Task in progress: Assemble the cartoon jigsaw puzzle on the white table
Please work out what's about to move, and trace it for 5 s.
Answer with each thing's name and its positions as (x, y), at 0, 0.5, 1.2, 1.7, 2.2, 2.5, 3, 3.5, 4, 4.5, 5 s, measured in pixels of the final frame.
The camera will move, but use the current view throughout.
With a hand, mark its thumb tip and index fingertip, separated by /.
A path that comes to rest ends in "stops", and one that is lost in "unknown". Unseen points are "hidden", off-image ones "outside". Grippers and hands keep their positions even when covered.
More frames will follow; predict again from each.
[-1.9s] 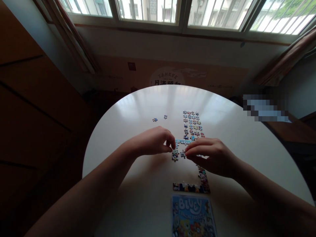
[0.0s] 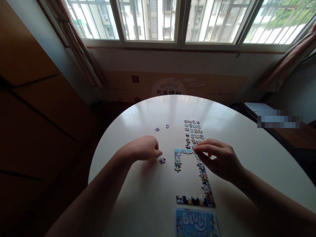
blue and dark jigsaw piece: (167, 126) (167, 126) (167, 126) (167, 126) (168, 126) (168, 132) (167, 134) (167, 134) (166, 136) (164, 140) hidden
left hand: (162, 154)/(156, 158) (153, 126)/(152, 128) (145, 125)/(152, 119) (152, 127)/(159, 124) (164, 130)/(165, 125) (167, 130)/(168, 132) (149, 123)/(153, 122) (161, 134)/(165, 132) (166, 138)/(167, 136) (164, 143)/(162, 141) (167, 141)/(160, 142)
right hand: (198, 152)/(194, 152) (206, 141)/(203, 141) (204, 142)/(201, 142) (203, 143)/(200, 142) (202, 142)/(199, 141) (202, 141)/(199, 140) (203, 141)/(201, 140) (201, 142)/(199, 141) stops

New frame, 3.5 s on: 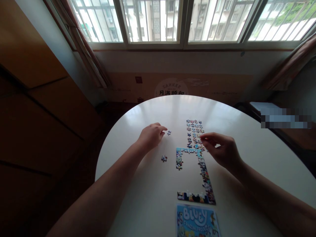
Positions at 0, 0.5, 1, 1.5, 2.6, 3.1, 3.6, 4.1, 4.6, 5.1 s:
jigsaw edge piece with red tab: hidden hidden hidden hidden (157, 142) (156, 145) (187, 150) (187, 151) (186, 157) (186, 162)
blue and dark jigsaw piece: (169, 133) (168, 135) (166, 138) hidden (164, 141) (164, 141) hidden hidden hidden hidden
left hand: (163, 132)/(167, 131) (168, 136)/(169, 135) (166, 141)/(165, 139) (169, 140)/(162, 140) (156, 145)/(157, 143) (155, 149)/(152, 146) (186, 155)/(178, 152) (188, 156)/(182, 158) (187, 158)/(182, 162) (185, 165)/(182, 165)
right hand: (203, 140)/(200, 140) (203, 141)/(200, 140) (203, 141)/(200, 140) (203, 142)/(199, 140) (203, 144)/(200, 142) (202, 145)/(199, 144) (194, 156)/(192, 155) (194, 157)/(191, 157) (193, 162)/(190, 162) (193, 164)/(189, 167)

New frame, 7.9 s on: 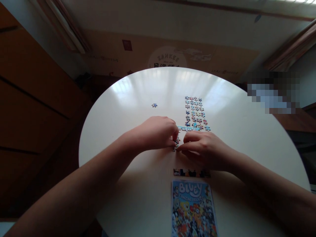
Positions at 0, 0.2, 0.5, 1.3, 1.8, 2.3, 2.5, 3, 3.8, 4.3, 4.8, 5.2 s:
left hand: (175, 144)/(175, 144) (176, 142)/(175, 143) (174, 139)/(176, 142) (170, 132)/(175, 135) (178, 128)/(178, 129) (178, 113)/(173, 116) (175, 109)/(171, 113) (162, 100)/(164, 101) (156, 108)/(157, 108) (152, 132)/(154, 133) (152, 139)/(154, 139) (155, 140)/(157, 138)
right hand: (184, 150)/(179, 152) (192, 140)/(186, 140) (198, 133)/(193, 132) (191, 143)/(186, 145) (194, 135)/(188, 136) (195, 133)/(189, 134) (198, 130)/(192, 131) (218, 119)/(212, 119) (223, 112)/(217, 110) (219, 113)/(213, 112) (215, 115)/(209, 114) (213, 115)/(207, 115)

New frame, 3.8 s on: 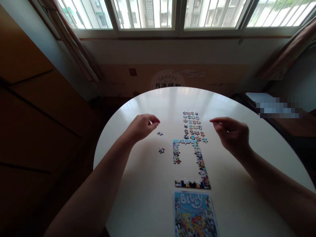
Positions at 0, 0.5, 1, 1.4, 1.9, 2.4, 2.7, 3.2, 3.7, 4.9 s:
left hand: (158, 124)/(160, 124) (155, 146)/(158, 146) (156, 152)/(158, 152) (159, 153)/(160, 151) (159, 153)/(161, 152) (161, 151)/(163, 150) (162, 152)/(163, 150) (159, 143)/(158, 142) (152, 118)/(150, 119) (159, 151)/(162, 153)
right hand: (215, 125)/(210, 123) (212, 126)/(207, 125) (208, 127)/(204, 127) (207, 128)/(202, 128) (204, 131)/(200, 130) (206, 130)/(201, 129) (204, 131)/(200, 130) (205, 131)/(200, 130) (207, 128)/(204, 128) (205, 130)/(201, 130)

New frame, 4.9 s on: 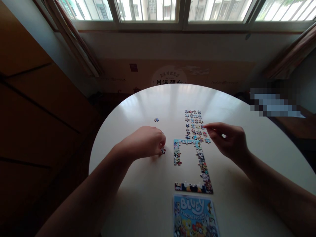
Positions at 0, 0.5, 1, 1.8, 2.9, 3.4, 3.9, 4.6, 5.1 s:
multicolored jigsaw edge piece: (163, 151) (163, 151) (162, 150) (180, 149) (178, 168) (175, 169) (175, 168) (179, 171) (181, 172)
left hand: (158, 151)/(161, 153) (160, 150)/(163, 153) (160, 151)/(161, 150) (181, 151)/(180, 148) (174, 157)/(168, 154) (174, 161)/(169, 158) (175, 162)/(169, 158) (178, 166)/(171, 160) (178, 166)/(170, 159)
right hand: (209, 131)/(204, 130) (207, 131)/(203, 131) (205, 132)/(200, 132) (190, 153)/(186, 153) (186, 167)/(181, 169) (183, 169)/(179, 172) (182, 170)/(178, 172) (191, 174)/(181, 173) (192, 172)/(182, 173)

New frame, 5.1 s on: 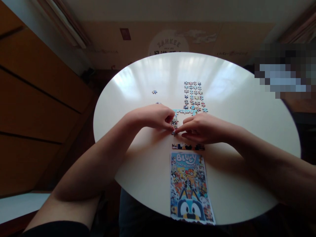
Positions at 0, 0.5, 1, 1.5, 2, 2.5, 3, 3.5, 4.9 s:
blue and dark jigsaw piece: (159, 103) (159, 103) (159, 103) (159, 103) (156, 104) (156, 108) (178, 118) (178, 117) (172, 138)
left hand: (173, 131)/(166, 126) (171, 123)/(163, 121) (143, 74)/(141, 80) (148, 96)/(149, 96) (154, 105)/(157, 104) (153, 109)/(154, 109) (175, 119)/(175, 119) (177, 118)/(174, 115) (171, 131)/(162, 128)
right hand: (185, 135)/(177, 137) (184, 134)/(175, 134) (198, 103)/(193, 103) (203, 97)/(199, 96) (200, 103)/(195, 100) (195, 107)/(190, 107) (185, 118)/(182, 119) (183, 122)/(182, 122) (177, 139)/(177, 141)

